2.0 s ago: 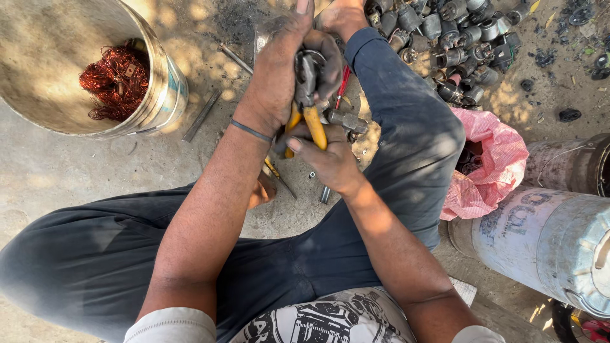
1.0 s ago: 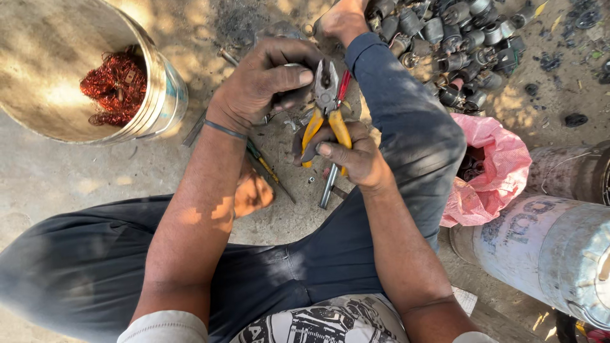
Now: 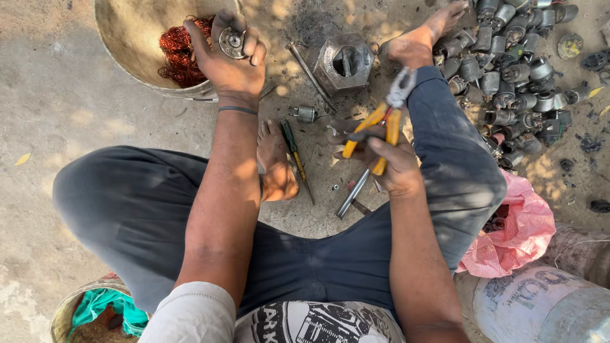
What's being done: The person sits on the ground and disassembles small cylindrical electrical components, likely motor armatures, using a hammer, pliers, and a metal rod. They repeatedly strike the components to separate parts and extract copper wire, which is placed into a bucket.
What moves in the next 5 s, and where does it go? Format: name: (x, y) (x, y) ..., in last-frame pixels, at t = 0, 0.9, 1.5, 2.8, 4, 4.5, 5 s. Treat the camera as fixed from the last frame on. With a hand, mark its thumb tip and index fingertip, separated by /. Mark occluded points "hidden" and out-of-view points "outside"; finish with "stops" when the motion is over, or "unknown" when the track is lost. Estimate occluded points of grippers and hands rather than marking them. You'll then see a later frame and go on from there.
yellow-handled pliers: (388, 112) (313, 184) (311, 173) stops
cylindrical metal component housing: (233, 41) (411, 120) hidden (350, 101) (247, 120) (315, 131) (317, 144)
black end cap with wire strands: hidden hidden hidden (364, 104) (387, 128) (356, 123) (357, 108)
left hand: (181, 19)/(229, 10) (418, 108)/(418, 106) (364, 97)/(361, 83) (349, 115)/(360, 87) (260, 120)/(247, 110) (325, 117)/(323, 117) (330, 128)/(327, 130)
right hand: (370, 144)/(356, 138) (298, 143)/(304, 137) (358, 110)/(360, 109) (355, 114)/(356, 114) (393, 115)/(391, 116) (355, 125)/(357, 117) (357, 115)/(355, 104)

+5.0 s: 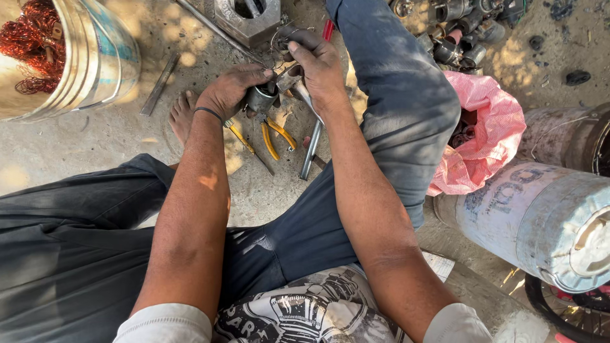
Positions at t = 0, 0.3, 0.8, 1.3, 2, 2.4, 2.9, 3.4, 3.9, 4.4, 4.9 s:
cylindrical metal component housing: (261, 96) (262, 99) (265, 90) (278, 84) (278, 84) (266, 97) (270, 88) (272, 78) (249, 96) hidden hidden
small steel-handled hammer: (302, 92) (302, 92) (302, 92) (302, 92) (302, 92) (302, 92) (302, 92) (302, 92) (302, 92) (282, 98) (285, 101)
black end cap with wire strands: (291, 40) (291, 47) (298, 48) (299, 39) (298, 58) (290, 61) (295, 56) (285, 49) (274, 76) hidden hidden
left hand: (269, 74)/(269, 76) (271, 76)/(271, 81) (272, 62)/(271, 68) (291, 63)/(288, 69) (286, 64)/(289, 60) (283, 81)/(285, 78) (291, 63)/(287, 63) (283, 47)/(275, 51) (260, 77)/(258, 72) (224, 56)/(220, 56) (223, 57)/(219, 55)
right hand: (292, 49)/(287, 35) (285, 56)/(285, 42) (291, 51)/(295, 50) (295, 41)/(298, 30) (302, 46)/(301, 47) (287, 63)/(284, 52) (294, 52)/(297, 49) (284, 53)/(291, 55) (284, 61)/(285, 57) (285, 112)/(296, 91) (271, 93)/(281, 89)

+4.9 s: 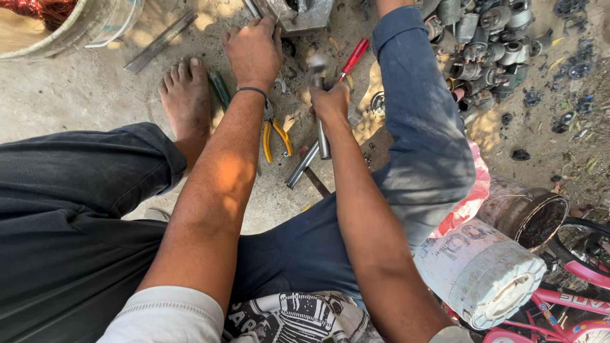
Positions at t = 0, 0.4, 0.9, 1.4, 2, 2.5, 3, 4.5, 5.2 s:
cylindrical metal component housing: hidden hidden hidden hidden (279, 84) (244, 75) (244, 72) (252, 74) (255, 76)
small steel-handled hammer: (320, 100) (339, 46) (357, 38) (317, 98) (329, 103) stops
black end cap with wire strands: hidden hidden hidden hidden hidden (305, 63) (313, 58) hidden (293, 75)
left hand: (276, 26)/(271, 22) (277, 32)/(273, 23) (279, 27)/(273, 25) (286, 31)/(279, 28) (296, 65)/(292, 63) (242, 46)/(246, 53) (242, 45)/(244, 51) (252, 47)/(252, 55) (258, 50)/(257, 57)
right hand: (308, 86)/(318, 84) (311, 44)/(316, 43) (327, 38)/(329, 49) (317, 88)/(325, 92) (329, 64)/(326, 63) (305, 69)/(308, 60) (307, 62)/(311, 57) (291, 78)/(305, 62) (297, 84)/(296, 75)

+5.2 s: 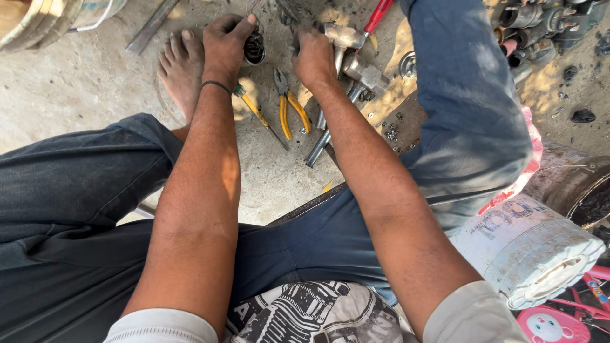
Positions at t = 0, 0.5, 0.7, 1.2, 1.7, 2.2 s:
cylindrical metal component housing: (253, 49) (263, 50) (287, 45) (318, 38) (320, 21) (402, 14)
left hand: (253, 18)/(252, 26) (257, 19)/(265, 31) outside/(291, 18) outside outside/(310, 15) (393, 45)/outside
right hand: (301, 54)/(299, 43) outside (526, 78)/(509, 79) (328, 78)/(360, 14) (364, 26)/(377, 8) outside/(404, 2)

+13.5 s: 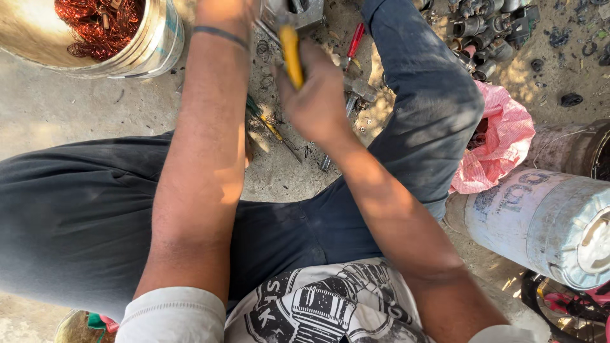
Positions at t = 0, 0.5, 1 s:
yellow-handled pliers: (288, 46) (301, 80) (296, 64)
right hand: (279, 80)/(285, 66) (295, 117)/(310, 114) (290, 94)/(303, 93)

